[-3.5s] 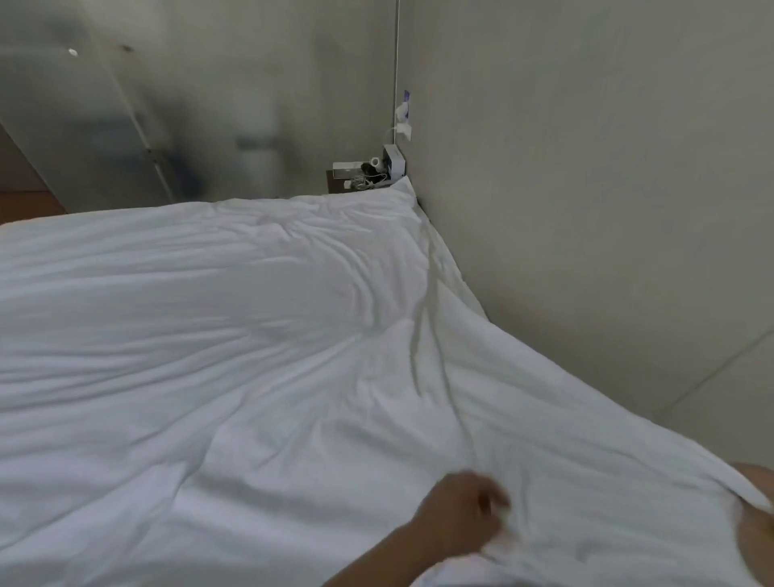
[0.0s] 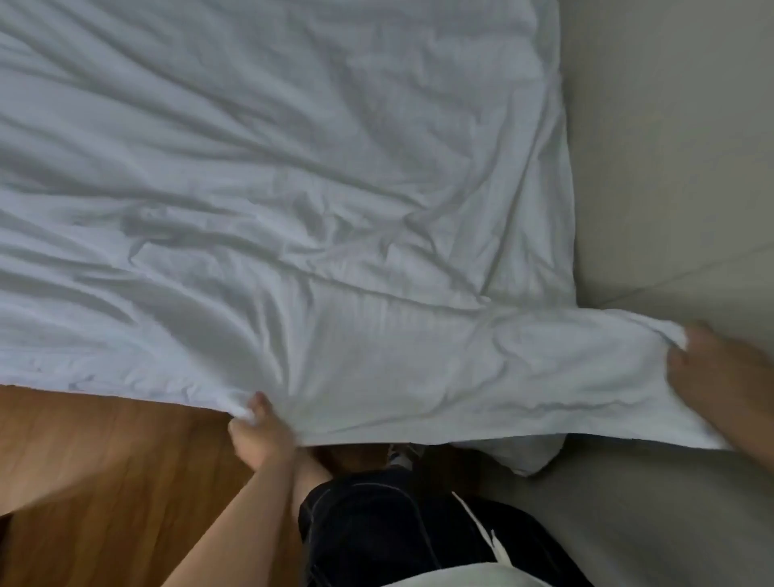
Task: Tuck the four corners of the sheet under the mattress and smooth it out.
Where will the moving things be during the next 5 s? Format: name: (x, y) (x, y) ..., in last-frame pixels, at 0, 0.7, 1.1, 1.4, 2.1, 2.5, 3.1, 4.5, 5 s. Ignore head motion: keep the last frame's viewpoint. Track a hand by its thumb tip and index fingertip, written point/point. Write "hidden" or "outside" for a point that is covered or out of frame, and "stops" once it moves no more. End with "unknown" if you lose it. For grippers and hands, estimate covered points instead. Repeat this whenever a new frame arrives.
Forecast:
white bed sheet: hidden (378, 225) (451, 224) (478, 231) (372, 222) (418, 163) (457, 120) (447, 78) (465, 59)

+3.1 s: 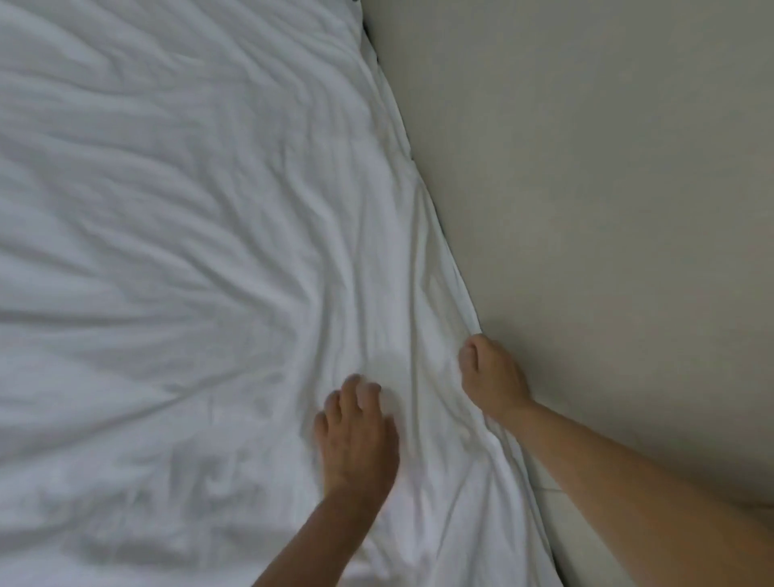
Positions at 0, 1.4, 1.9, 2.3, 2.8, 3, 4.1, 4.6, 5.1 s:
white bed sheet: (236, 297) (261, 197) (272, 179) (264, 175) (249, 208) (252, 205) (16, 282) stops
left hand: (391, 425)/(379, 397) (311, 265)/(298, 238) (313, 259)/(298, 242) (311, 259)/(298, 238) (311, 263)/(300, 233) (311, 260)/(298, 229) outside unknown
right hand: (469, 353)/(467, 358) (406, 182)/(403, 191) (401, 200)/(416, 190) (424, 204)/(423, 180) (352, 213)/(368, 193) (341, 281)/(353, 249) outside outside unknown

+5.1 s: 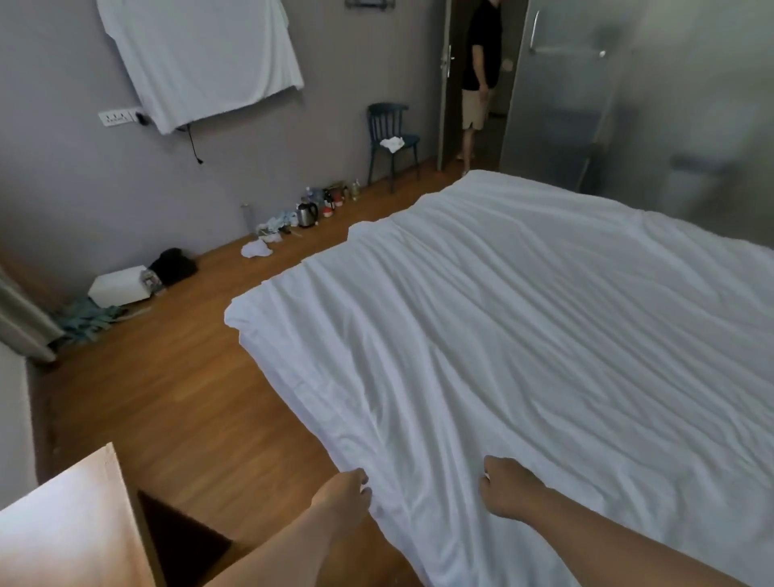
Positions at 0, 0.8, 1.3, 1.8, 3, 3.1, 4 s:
white bed sheet: (532, 339) (532, 339) (532, 339) (335, 278) (463, 310) stops
left hand: (365, 481)/(363, 475) (269, 328)/(270, 332) (238, 294)/(238, 302) (247, 295)/(244, 299) (230, 254)/(233, 256) (239, 245)/(240, 247) (321, 191)/(322, 193)
right hand: (482, 474)/(492, 487) (305, 340)/(308, 343) (282, 321)/(279, 315) (274, 325)/(264, 338) (202, 266)/(202, 277) (210, 259)/(210, 271) (309, 217)/(306, 219)

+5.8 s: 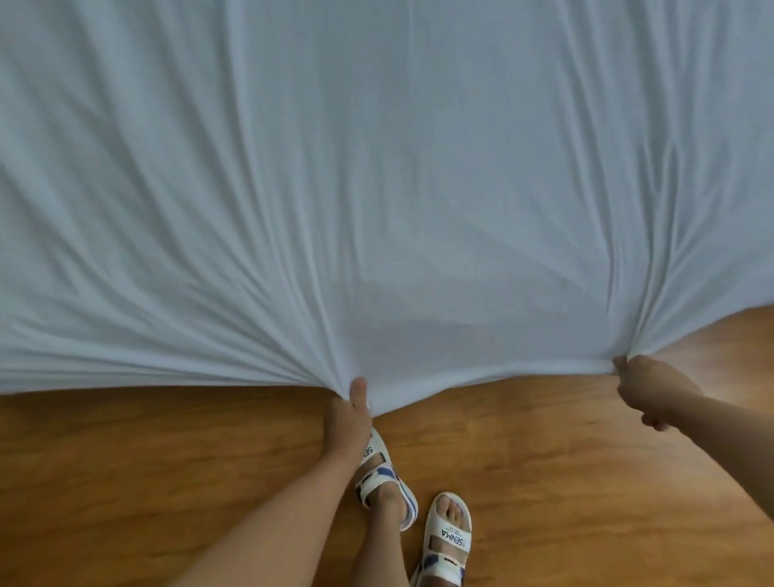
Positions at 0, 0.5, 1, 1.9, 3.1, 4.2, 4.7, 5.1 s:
white bed sheet: (387, 188) (230, 147) (73, 195) outside outside hidden hidden (587, 118)
left hand: (358, 375)/(370, 403) (106, 345)/(133, 352) outside outside outside unknown
right hand: (641, 381)/(633, 372) (255, 386)/(277, 374) (182, 355)/(199, 336) (12, 354)/(25, 341) (126, 523)/(107, 539) unknown

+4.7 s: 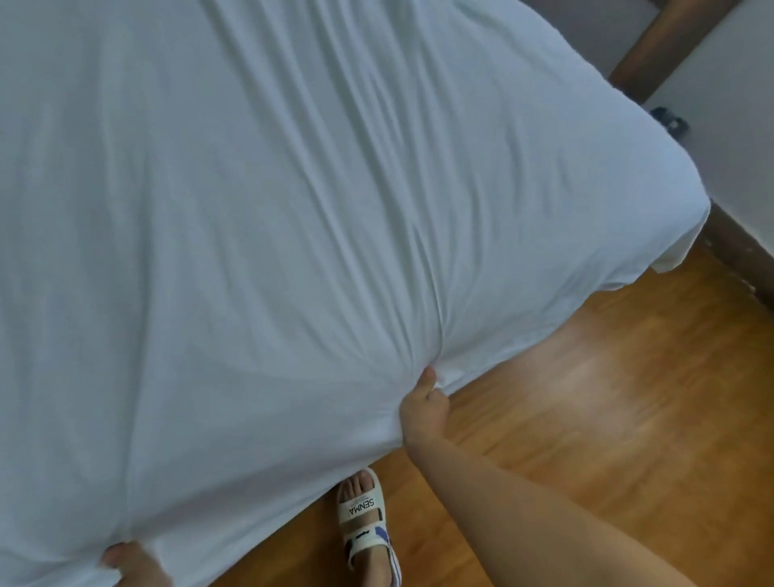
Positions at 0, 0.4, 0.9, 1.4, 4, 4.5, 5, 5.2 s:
white bed sheet: hidden (358, 192) (416, 187) (438, 189) (236, 289) (122, 315) (161, 316) (148, 118)

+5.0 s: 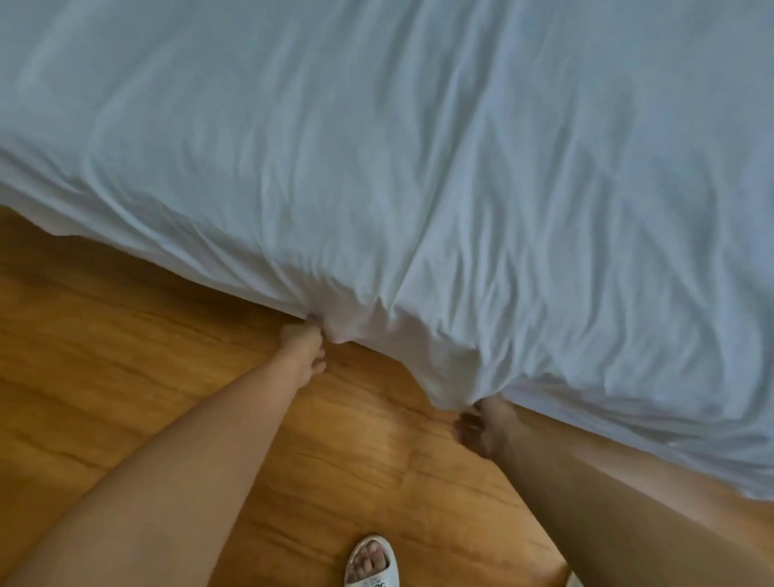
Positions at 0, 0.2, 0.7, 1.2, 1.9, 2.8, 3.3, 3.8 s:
white bed sheet: (417, 182) (499, 47) stops
left hand: (312, 319)/(319, 330) (272, 369)/(279, 377) unknown
right hand: (466, 388)/(463, 394) (446, 421)/(442, 433) unknown

